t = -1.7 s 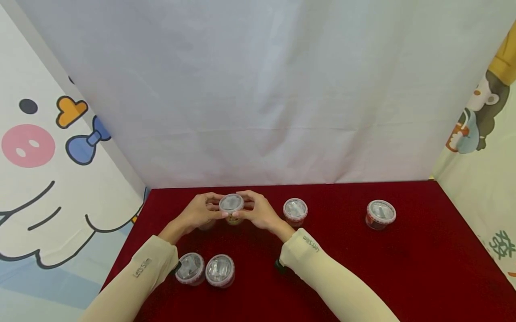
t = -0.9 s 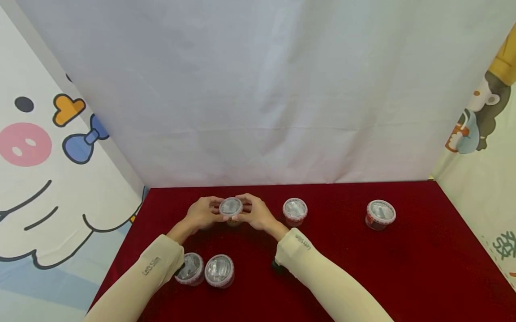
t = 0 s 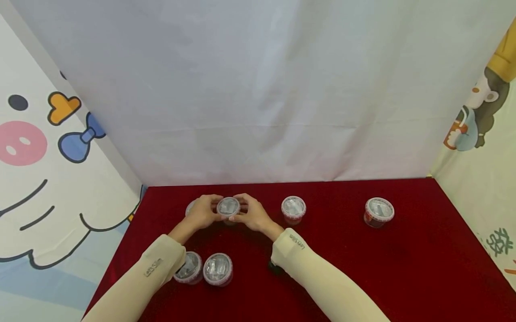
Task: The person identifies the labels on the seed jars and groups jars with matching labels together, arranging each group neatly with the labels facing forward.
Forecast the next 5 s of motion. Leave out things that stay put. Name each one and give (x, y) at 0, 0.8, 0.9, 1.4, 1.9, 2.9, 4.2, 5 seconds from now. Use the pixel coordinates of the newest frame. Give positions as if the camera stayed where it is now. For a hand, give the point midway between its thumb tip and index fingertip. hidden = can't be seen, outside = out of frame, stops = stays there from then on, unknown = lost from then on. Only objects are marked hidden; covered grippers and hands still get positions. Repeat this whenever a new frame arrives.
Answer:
left hand: (223, 205) (221, 190) (223, 188) (237, 184) (266, 192) (314, 223) (343, 217) (350, 211)
right hand: (230, 205) (236, 196) (237, 194) (254, 187) (281, 186) (334, 196) (379, 203) (383, 211)

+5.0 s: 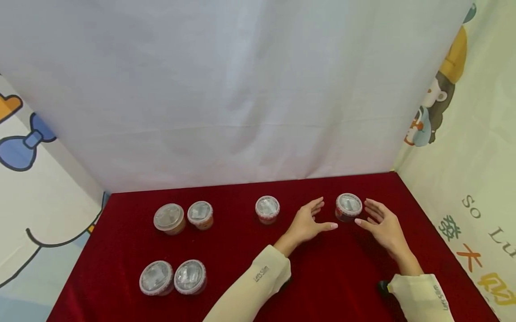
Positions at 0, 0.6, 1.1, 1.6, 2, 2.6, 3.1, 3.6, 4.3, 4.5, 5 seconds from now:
clear-lidded seed jar with red label: (347, 207) (347, 207) (347, 207) (347, 207) (342, 212) (322, 228) (306, 230) (293, 232) (288, 232) (285, 232) (281, 236)
left hand: (322, 207) (327, 205) (331, 204) (333, 205) (329, 210) (314, 217) (299, 220) (288, 221) (277, 220) (275, 219) (273, 220)
right hand: (352, 206) (349, 205) (349, 205) (345, 205) (341, 208) (323, 220) (309, 220) (296, 220) (289, 218) (286, 219) (283, 221)

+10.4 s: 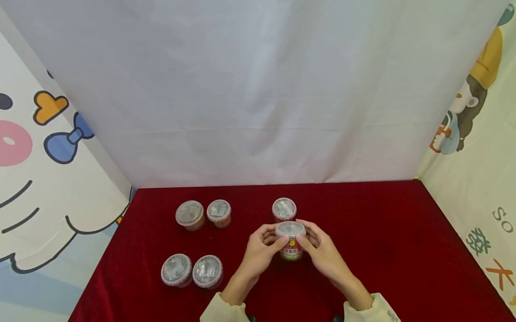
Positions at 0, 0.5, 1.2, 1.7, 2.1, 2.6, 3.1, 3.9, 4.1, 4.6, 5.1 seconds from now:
clear-lidded seed jar with red label: (290, 241) (291, 241) (293, 241) (294, 238) (299, 235) (304, 230) (309, 224) (315, 217) (316, 216) (315, 215) (314, 212)
left hand: (281, 227) (280, 226) (282, 226) (284, 224) (288, 220) (293, 215) (297, 211) (305, 207) stops
right hand: (291, 223) (291, 223) (294, 223) (296, 222) (301, 218) (306, 214) (309, 210) (316, 206) (316, 206) stops

